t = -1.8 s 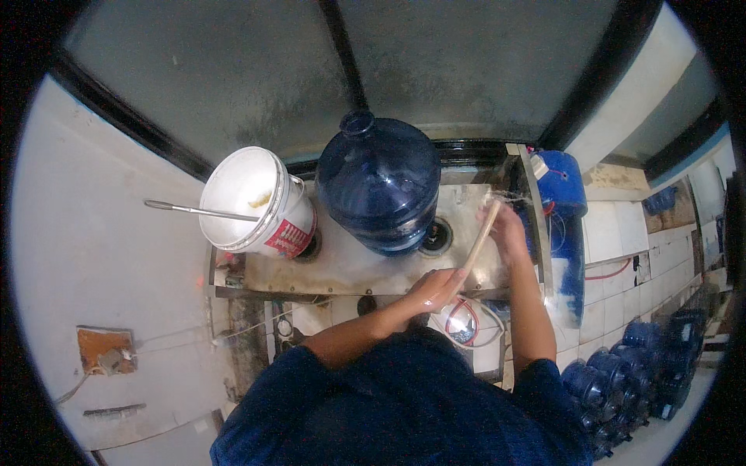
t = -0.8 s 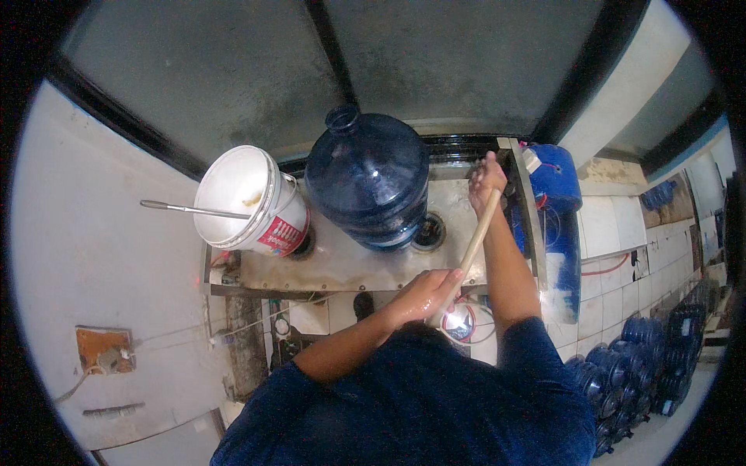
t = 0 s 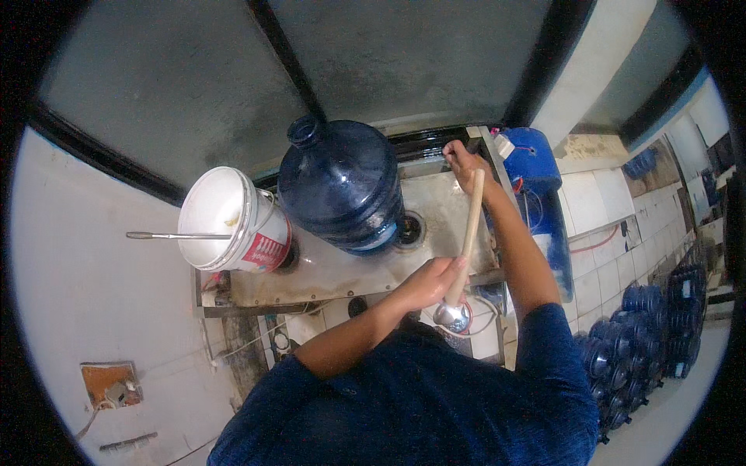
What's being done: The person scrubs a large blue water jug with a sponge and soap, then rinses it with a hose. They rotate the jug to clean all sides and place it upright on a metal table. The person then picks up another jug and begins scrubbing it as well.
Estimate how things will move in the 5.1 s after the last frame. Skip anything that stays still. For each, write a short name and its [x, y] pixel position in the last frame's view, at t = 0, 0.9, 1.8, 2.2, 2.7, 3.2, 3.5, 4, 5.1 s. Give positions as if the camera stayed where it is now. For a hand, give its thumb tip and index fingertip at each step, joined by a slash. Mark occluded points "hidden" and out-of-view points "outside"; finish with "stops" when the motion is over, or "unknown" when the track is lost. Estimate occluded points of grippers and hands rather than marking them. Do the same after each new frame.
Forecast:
large blue water jug: [342, 185] [342, 185] [342, 185] [342, 185] [342, 185] [352, 186] [356, 198] [462, 320] [493, 418]
beige rubber hose: [470, 238] [492, 232] [508, 221] [482, 227] [462, 234] stops
left hand: [462, 256]/[465, 281] [442, 171]/[457, 175] [442, 194]/[444, 199] [420, 236]/[419, 223] [382, 250]/[378, 243] [340, 140]/[325, 117] [320, 165]/[308, 137] [376, 211]/[381, 198] [530, 359]/[525, 350]
right hand: [446, 164]/[444, 156] [497, 307]/[504, 289] [521, 281]/[518, 268] [457, 180]/[463, 181] [446, 176]/[460, 162] [439, 250]/[442, 243] [433, 267]/[430, 270] [492, 379]/[487, 362] [490, 463]/[492, 451]

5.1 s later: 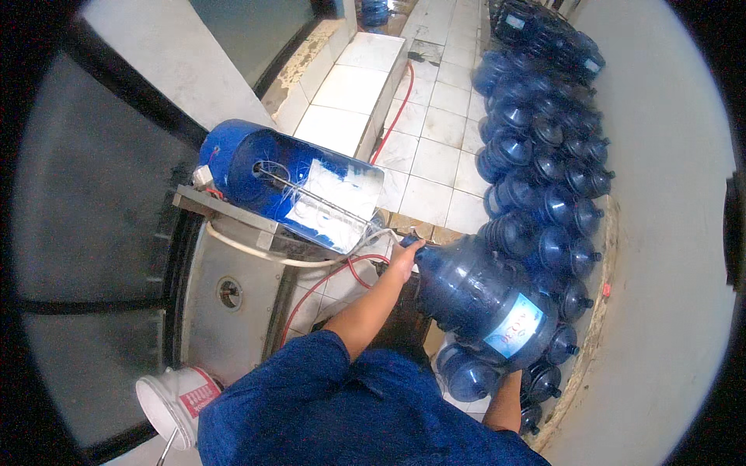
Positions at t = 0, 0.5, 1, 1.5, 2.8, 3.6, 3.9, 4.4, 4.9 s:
large blue water jug: [484, 298] [421, 256] [368, 213] [347, 204] [338, 208] [340, 212] [339, 210] stops
left hand: [425, 241]/[417, 240] [349, 207]/[347, 211] [306, 174]/[291, 162] [228, 162]/[201, 166] [313, 171]/[308, 156] [302, 178]/[301, 161] [301, 175]/[298, 159] [299, 171]/[298, 154] [300, 169]/[295, 152]
right hand: [530, 327]/[518, 318] [475, 270]/[462, 264] [418, 240]/[399, 257] [405, 203]/[399, 227] [382, 191]/[398, 185] [406, 198]/[395, 198] [386, 245]/[384, 254] [381, 183]/[401, 189] [363, 229]/[397, 212]

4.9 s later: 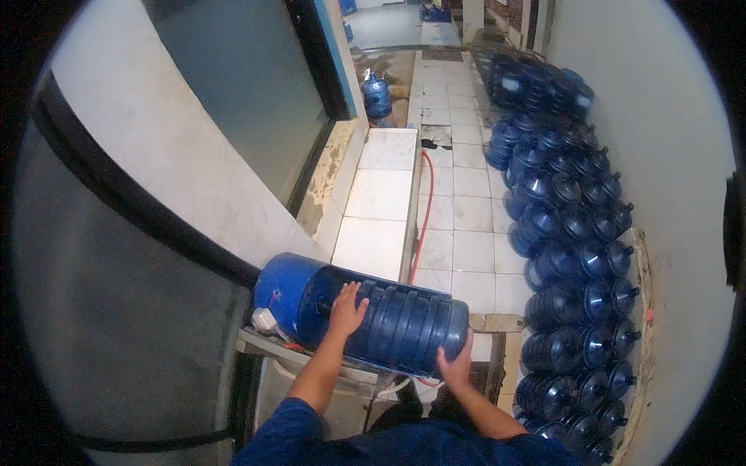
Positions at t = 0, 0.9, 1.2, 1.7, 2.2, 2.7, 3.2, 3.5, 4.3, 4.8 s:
left hand: [367, 301]/[357, 283] [365, 301]/[359, 286] [368, 302]/[362, 285] [374, 303]/[368, 284] [373, 307]/[366, 288] [374, 308]/[368, 289] [366, 325]/[357, 301] [380, 286]/[373, 277] [365, 307]/[356, 301] [364, 310]/[357, 288]
right hand: [441, 350]/[470, 329] [449, 355]/[442, 360] [449, 330]/[465, 319] [455, 302]/[460, 305] [436, 378]/[468, 350] [461, 327]/[442, 332] [439, 347]/[468, 324] [448, 300]/[468, 298] [443, 341]/[474, 314] [454, 351]/[448, 363]

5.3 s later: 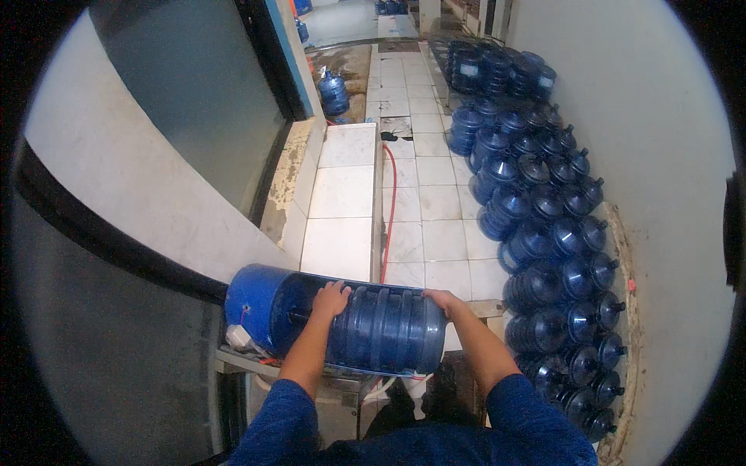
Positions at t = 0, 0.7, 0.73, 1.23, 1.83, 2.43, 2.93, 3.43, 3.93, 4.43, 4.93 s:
large blue water jug: [378, 327] [375, 327] [374, 326] [372, 325] [371, 332] [370, 331] [369, 330] [377, 327] [442, 338] [589, 370] [597, 372]
left hand: [349, 290]/[341, 280] [334, 325]/[323, 330] [335, 321]/[324, 324] [340, 320]/[325, 300] [349, 308]/[334, 295] [245, 303]/[229, 321] [242, 305]/[232, 327] [303, 287]/[283, 281] [396, 306]/[366, 312] [526, 336]/[514, 339] [484, 341]/[501, 336]
right hand: [419, 295]/[426, 304] [416, 364]/[449, 331] [419, 355]/[449, 325] [437, 340]/[432, 350] [426, 310]/[446, 299] [422, 345]/[447, 323] [426, 302]/[445, 308] [456, 309]/[444, 322] [478, 348]/[461, 342] [612, 374]/[606, 368] [619, 371]/[626, 342]

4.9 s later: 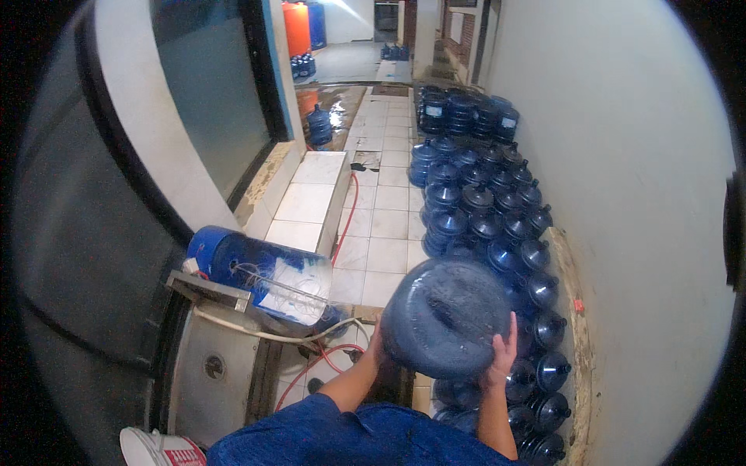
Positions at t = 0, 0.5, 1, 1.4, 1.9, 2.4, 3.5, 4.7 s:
large blue water jug: [446, 318] [396, 311] [294, 312] [163, 358] [151, 356] stops
beige rubber hose: [245, 330] [245, 330] [245, 330] [245, 330] [245, 330] [245, 330] [245, 330] [232, 317]
left hand: [379, 315]/[401, 319] [351, 313]/[376, 311] [262, 316]/[279, 312] [185, 369]/[194, 361] [202, 384]/[215, 373] [160, 384]/[162, 383] [172, 402]/[172, 405] [151, 347]/[130, 351]
right hand: [496, 336]/[511, 312] [454, 317]/[468, 287] [450, 271]/[425, 254] [288, 302]/[277, 282] [185, 324]/[186, 301] [195, 272]/[199, 274] [231, 276]/[246, 283] [209, 315]/[217, 320]

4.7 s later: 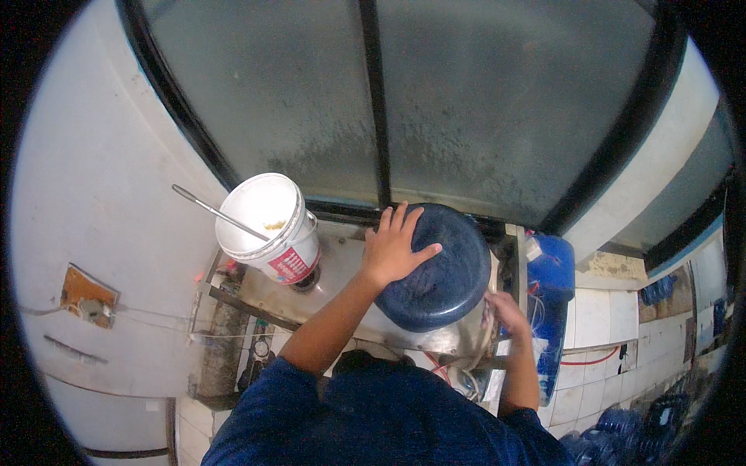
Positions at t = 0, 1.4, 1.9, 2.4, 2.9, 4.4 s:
large blue water jug: [430, 267] [416, 277] [429, 276] [430, 272] [422, 279] [418, 272]
beige rubber hose: [487, 315] [424, 387] [449, 393] [496, 383] [419, 400] [388, 336]
left hand: [437, 249]/[416, 208] [415, 320]/[431, 276] [412, 273]/[374, 248] [403, 232]/[397, 205] [466, 309]/[464, 266] [434, 284]/[420, 235]
right hand: [488, 292]/[483, 302] [457, 410]/[471, 388] [478, 392]/[486, 370] [504, 370]/[510, 349] [465, 341]/[463, 322] [441, 274]/[436, 265]

